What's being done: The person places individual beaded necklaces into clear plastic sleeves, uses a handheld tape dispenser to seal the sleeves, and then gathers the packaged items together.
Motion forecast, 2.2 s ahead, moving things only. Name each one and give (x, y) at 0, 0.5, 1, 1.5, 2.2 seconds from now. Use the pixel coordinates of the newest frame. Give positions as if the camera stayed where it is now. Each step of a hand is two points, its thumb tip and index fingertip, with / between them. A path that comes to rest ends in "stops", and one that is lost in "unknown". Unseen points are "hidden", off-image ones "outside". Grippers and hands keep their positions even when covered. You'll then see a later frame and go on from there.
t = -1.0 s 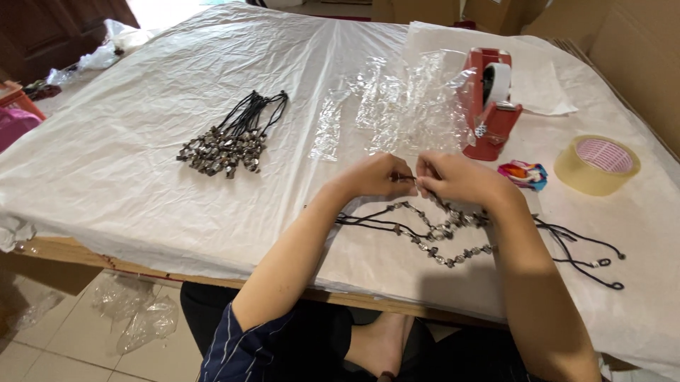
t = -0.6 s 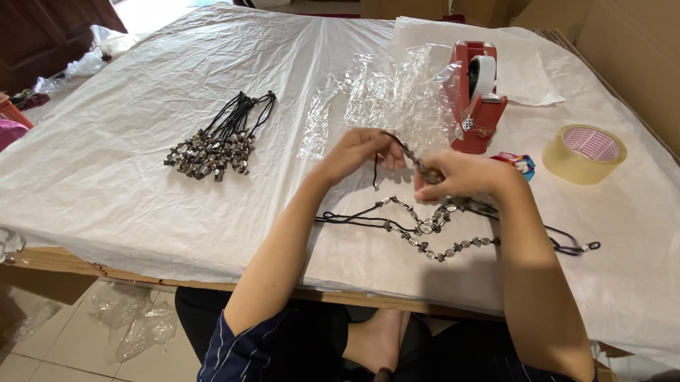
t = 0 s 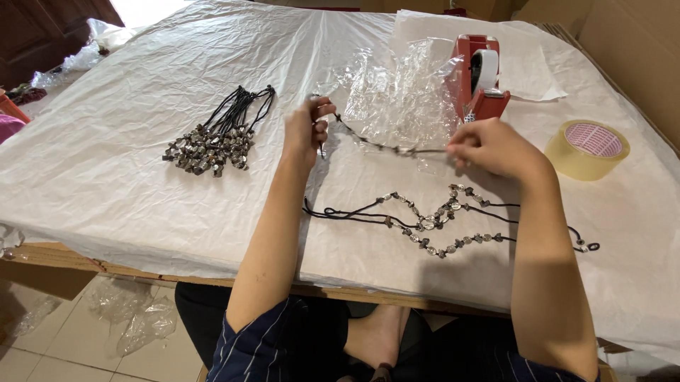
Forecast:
beaded necklace with black cord: (376, 145) (366, 141) (371, 165) (370, 166) (370, 170)
pink and blue cloth bundle: hidden hidden (501, 154) (472, 113) (426, 107)
left hand: (317, 100)/(329, 99) (320, 83)/(331, 93) (351, 90)/(360, 110) (356, 93)/(367, 108) (386, 114)/(391, 122)
right hand: (447, 153)/(448, 149) (466, 153)/(472, 161) (487, 170)/(500, 150) (469, 112)/(465, 99) (423, 116)/(428, 85)

